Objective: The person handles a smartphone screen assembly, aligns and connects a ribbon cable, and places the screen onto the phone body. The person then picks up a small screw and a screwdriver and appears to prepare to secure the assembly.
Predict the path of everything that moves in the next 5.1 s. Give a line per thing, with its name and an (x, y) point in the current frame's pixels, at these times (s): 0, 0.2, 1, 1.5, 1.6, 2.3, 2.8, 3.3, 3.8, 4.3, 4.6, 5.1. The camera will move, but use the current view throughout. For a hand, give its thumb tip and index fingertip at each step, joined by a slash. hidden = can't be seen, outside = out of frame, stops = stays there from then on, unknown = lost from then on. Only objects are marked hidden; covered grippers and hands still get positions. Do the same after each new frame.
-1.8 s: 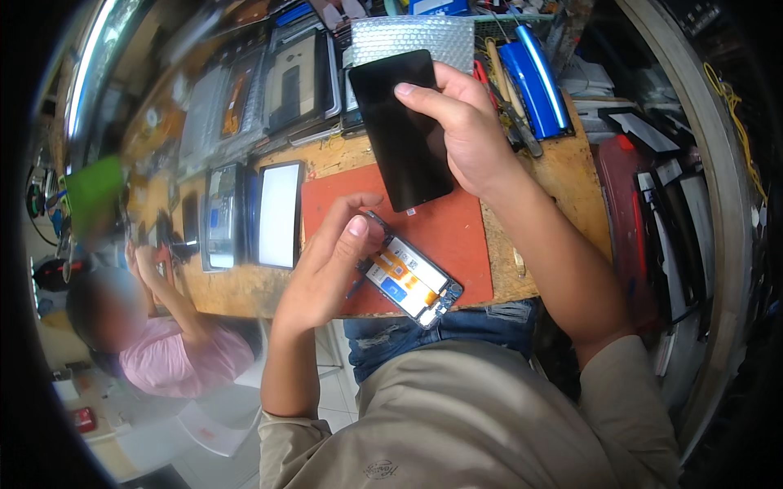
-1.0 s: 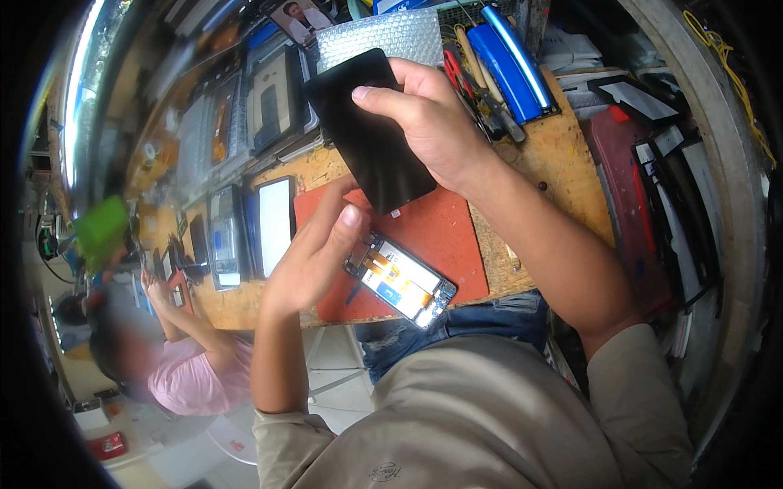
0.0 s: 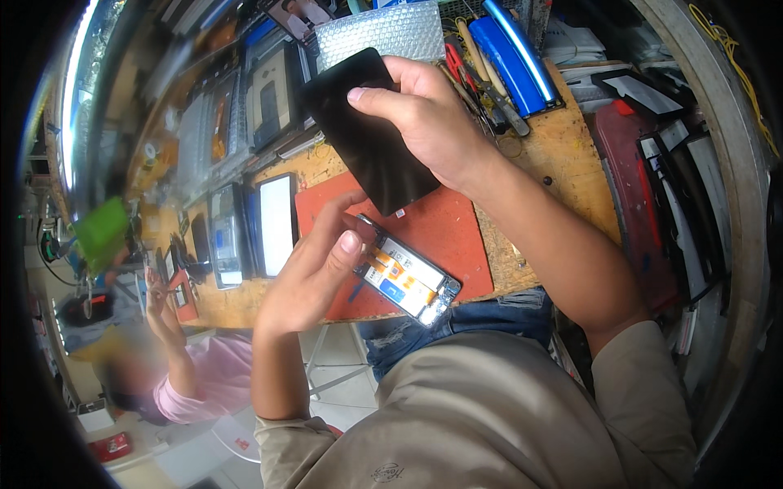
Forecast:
black phone screen with orange ribbon cable: (368, 132) (371, 130) (371, 134) (373, 135) (374, 134) (400, 153) (439, 238) (472, 303) (464, 303) (416, 304) (440, 297) (462, 284)
opened phone body with exposed battery: (403, 273) (404, 275) (404, 274) (405, 274) (404, 272) (406, 260) (425, 245) (397, 261) (406, 268) (423, 252) (414, 256) (391, 266)
left hand: (354, 233)/(360, 199) (374, 246)/(367, 195) (356, 251)/(358, 194) (351, 228)/(359, 190) (344, 213)/(355, 186) (470, 359)/(461, 299) (466, 328)/(471, 290) (399, 346)/(396, 331) (417, 298)/(374, 221) (490, 321)/(494, 283) (477, 334)/(496, 305) (377, 304)/(370, 287)
right hand: (352, 94)/(341, 94) (356, 92)/(344, 90) (353, 95)/(343, 96) (355, 96)/(339, 94) (356, 96)/(344, 96) (373, 109)/(355, 113) (419, 215)/(402, 191) (443, 296)/(434, 277) (440, 299)/(433, 281) (396, 303)/(383, 268) (411, 295)/(402, 276) (439, 279)/(432, 260)

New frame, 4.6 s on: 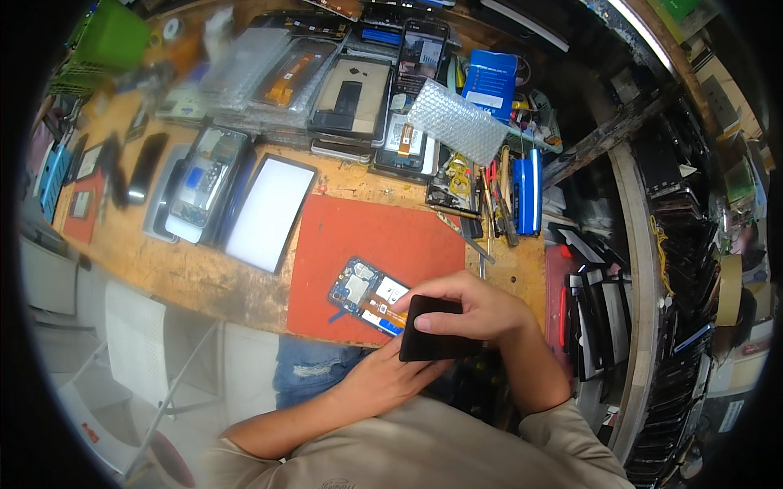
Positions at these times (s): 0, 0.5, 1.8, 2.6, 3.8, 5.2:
black phone screen with orange ribbon cable: (440, 335) (438, 332) (434, 337) (433, 330) (412, 329) (404, 334)
left hand: (419, 381)/(445, 359) (345, 330)/(351, 312) (354, 327)/(363, 301) (361, 319)/(369, 291) (360, 311)/(366, 292) (362, 307)/(367, 293)
right hand: (420, 327)/(398, 311) (422, 323)/(412, 308) (423, 330)/(410, 314) (419, 324)/(409, 308) (395, 289)/(391, 280) (393, 307)/(382, 286)

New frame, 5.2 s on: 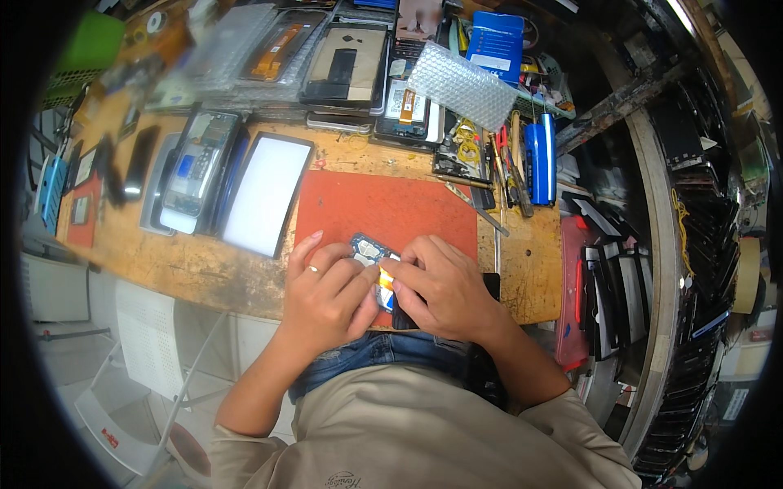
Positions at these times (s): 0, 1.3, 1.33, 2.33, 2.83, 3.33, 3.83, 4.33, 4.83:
black phone screen with orange ribbon cable: (414, 315) (438, 296) (438, 296) (445, 292) (448, 294) (447, 293) (439, 290) (446, 259) (464, 245)
opened phone body with exposed battery: (383, 275) (384, 284) (383, 284) (385, 285) (388, 287) (387, 288) (386, 283) (393, 275) (402, 275)
left hand: (368, 288)/(372, 273) (346, 292)/(347, 255) (345, 286)/(345, 248) (355, 280)/(357, 263) (353, 285)/(357, 263) (352, 294)/(359, 265) (359, 297)/(360, 255) (360, 306)/(365, 286) (358, 300)/(366, 294)
right hand: (402, 286)/(388, 264) (447, 318)/(420, 254) (446, 318)/(418, 255) (440, 301)/(414, 271) (440, 307)/(414, 277) (436, 324)/(411, 280) (433, 325)/(413, 267) (452, 294)/(421, 226) (444, 333)/(439, 301)

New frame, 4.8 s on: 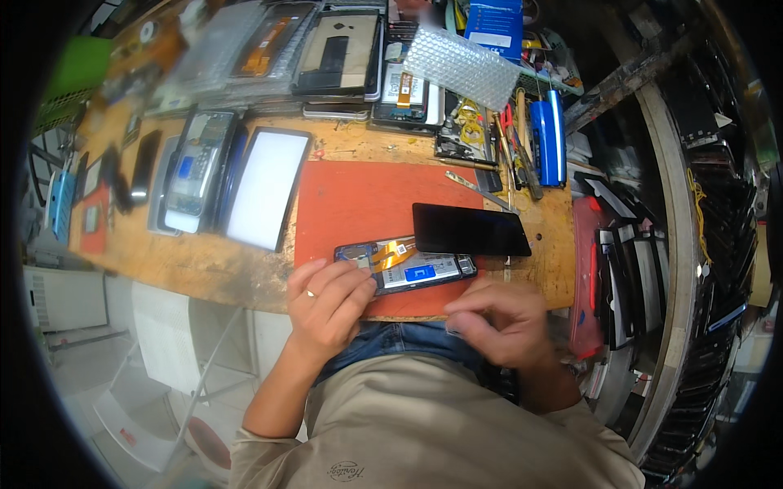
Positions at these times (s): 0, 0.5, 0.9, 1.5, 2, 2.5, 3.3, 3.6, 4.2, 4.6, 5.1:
right hand: (448, 324)/(442, 291) (402, 300)/(397, 302) (401, 301)/(398, 305) (403, 300)/(400, 303) (401, 301)/(399, 302) (401, 300)/(400, 303) (400, 300)/(398, 297) stops

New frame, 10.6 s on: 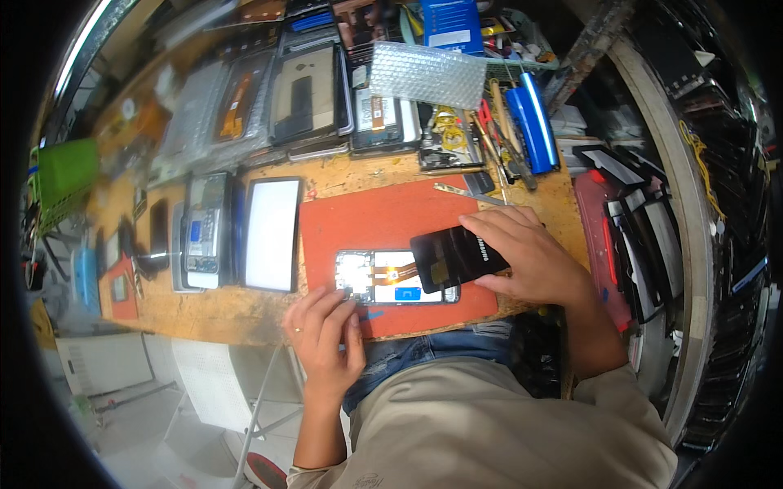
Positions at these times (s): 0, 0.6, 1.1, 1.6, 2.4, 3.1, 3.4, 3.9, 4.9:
black phone screen with orange ribbon cable: (462, 256) (412, 282) (399, 280) (375, 263) (389, 223) stops
clear bubble wrap pouch: (428, 75) (428, 75) (428, 75) (428, 75) (428, 75) (429, 51) (499, 42) (446, 61) (393, 99)
small yellow and red screwdriver: hidden hidden hidden hidden hidden hidden hidden (468, 111) (409, 176)
left hand: (354, 318)/(352, 304) (342, 311)/(335, 291) (311, 306)/(308, 293) (313, 302)/(308, 289) (365, 318)/(356, 312) (269, 107)/(264, 121) (271, 120)/(267, 131) (343, 154)/(337, 156) (387, 178)/(382, 177)
right hand: (482, 281)/(466, 221) (424, 313)/(419, 259) (425, 310)/(409, 245) (409, 272)/(377, 216) (433, 131)/(434, 107) (455, 95)/(459, 76) (499, 73)/(496, 84) (471, 96)/(456, 106) (428, 134)/(425, 150)

